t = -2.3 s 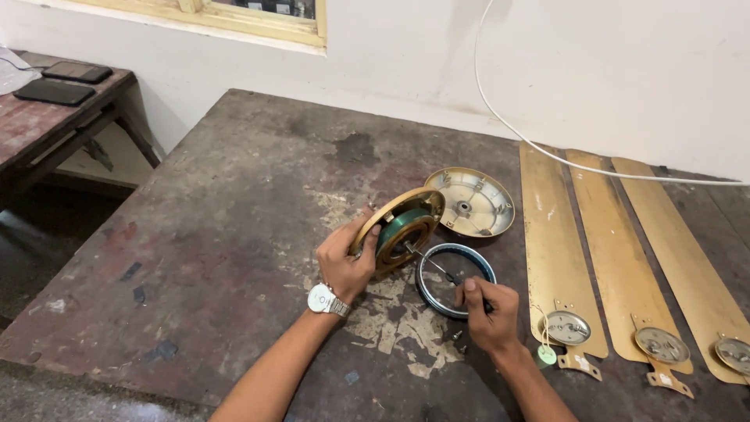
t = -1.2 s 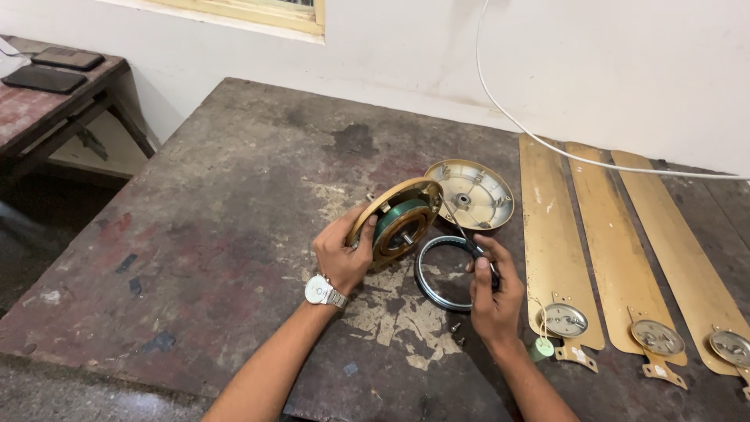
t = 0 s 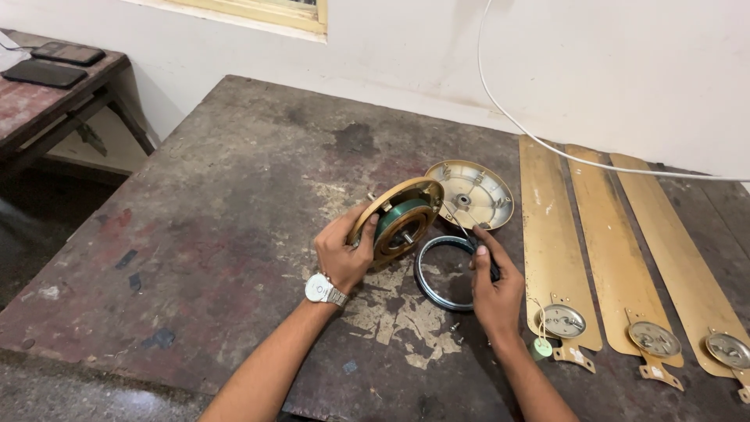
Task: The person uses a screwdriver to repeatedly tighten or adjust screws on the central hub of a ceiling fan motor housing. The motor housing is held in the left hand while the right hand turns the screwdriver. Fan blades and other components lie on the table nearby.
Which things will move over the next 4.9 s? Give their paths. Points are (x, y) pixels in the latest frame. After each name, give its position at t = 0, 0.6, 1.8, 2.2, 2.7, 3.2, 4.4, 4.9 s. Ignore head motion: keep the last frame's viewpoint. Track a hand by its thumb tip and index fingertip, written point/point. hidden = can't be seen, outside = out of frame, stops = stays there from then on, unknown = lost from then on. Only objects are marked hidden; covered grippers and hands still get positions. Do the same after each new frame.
black-handled screwdriver: (471, 241) (484, 239) (482, 236) (494, 240) (480, 252) (468, 249) (457, 247) (457, 252)
right hand: (479, 250)/(477, 229) (490, 247)/(483, 232) (494, 249)/(482, 236) (502, 245)/(485, 232) (490, 258)/(475, 251) (480, 263)/(462, 255) (462, 249)/(451, 243) (462, 255)/(451, 248)

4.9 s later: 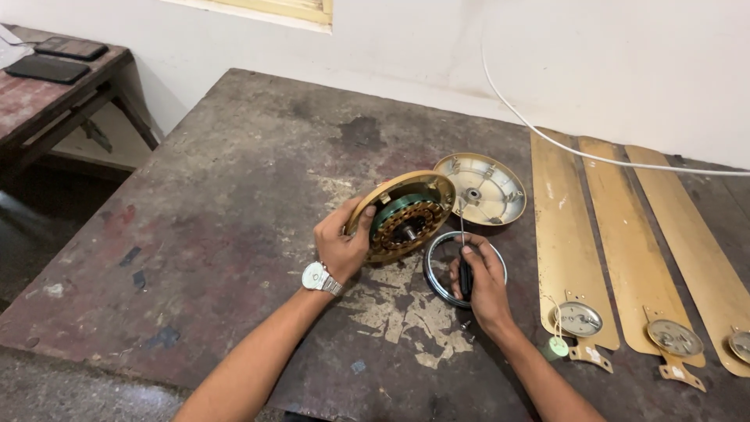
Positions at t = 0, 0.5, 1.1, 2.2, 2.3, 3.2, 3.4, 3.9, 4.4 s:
black-handled screwdriver: (463, 247) (459, 253) (471, 248) (449, 272) (448, 270) (428, 264) (439, 252) (426, 268) (423, 265)
right hand: (467, 250)/(456, 243) (462, 252)/(452, 245) (478, 251)/(462, 243) (452, 268)/(446, 247) (450, 271)/(443, 251) (428, 273)/(422, 255) (441, 262)/(433, 248) (428, 274)/(419, 263) (425, 272)/(417, 262)

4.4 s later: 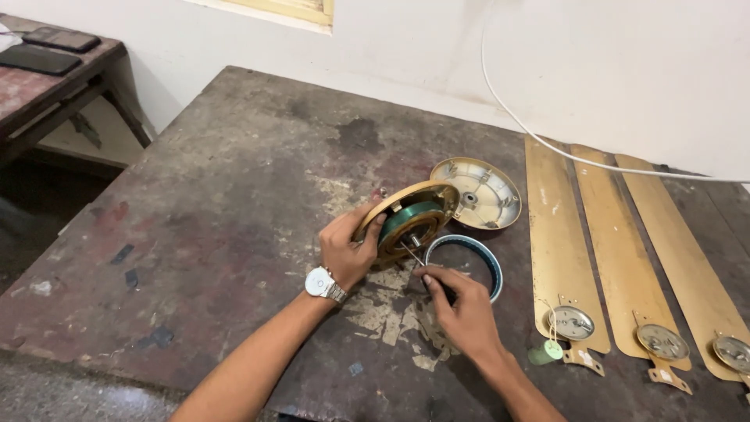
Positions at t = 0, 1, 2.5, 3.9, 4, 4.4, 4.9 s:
black-handled screwdriver: (427, 270) (429, 270) (451, 267) (442, 270) (441, 269) (447, 267) (447, 265)
right hand: (428, 276)/(420, 266) (438, 279)/(428, 269) (455, 276)/(446, 267) (445, 280)/(437, 269) (445, 281)/(436, 270) (450, 279)/(447, 258) (449, 277)/(448, 257)

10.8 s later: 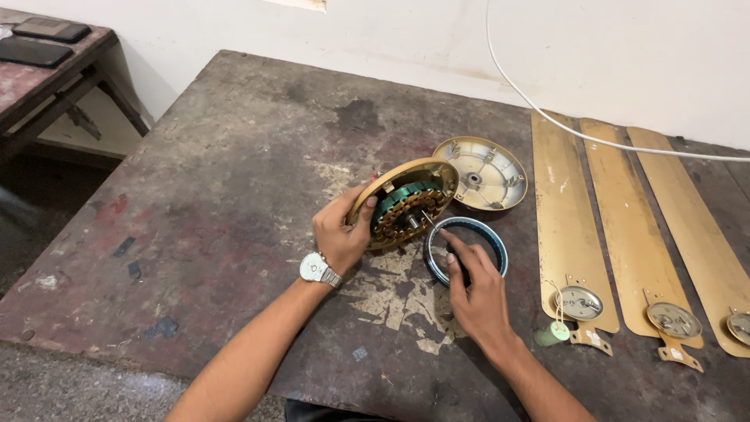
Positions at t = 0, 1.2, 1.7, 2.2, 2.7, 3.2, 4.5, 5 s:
black-handled screwdriver: (448, 241) (427, 254) (427, 253) (445, 246) (447, 246) (464, 241) (504, 228) (484, 232)
left hand: (373, 197)/(368, 184) (370, 195)/(366, 181) (373, 198)/(368, 185) (373, 200)/(368, 185) (370, 197)/(364, 184) (362, 192)/(358, 181) (355, 188)/(351, 176) (357, 187)/(350, 176)
right hand: (450, 256)/(443, 231) (433, 267)/(424, 243) (436, 269)/(425, 248) (448, 262)/(444, 240) (452, 259)/(447, 239) (466, 250)/(468, 230) (514, 237)/(495, 227) (491, 241)/(473, 233)

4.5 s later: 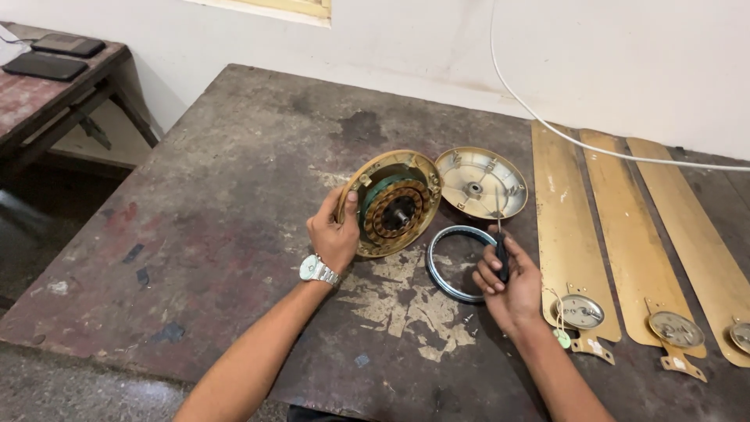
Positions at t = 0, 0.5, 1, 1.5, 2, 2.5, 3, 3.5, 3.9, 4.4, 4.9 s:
black-handled screwdriver: (499, 233) (480, 238) (464, 241) (483, 248) (537, 228) (504, 233) (499, 246) (481, 240) (471, 243) stops
right hand: (509, 242)/(490, 233) (487, 246)/(469, 238) (474, 252)/(457, 240) (481, 252)/(468, 239) (535, 235)/(533, 221) (495, 237)/(508, 225) (496, 243)/(499, 237) (480, 241)/(482, 238) (470, 244)/(468, 239) stops

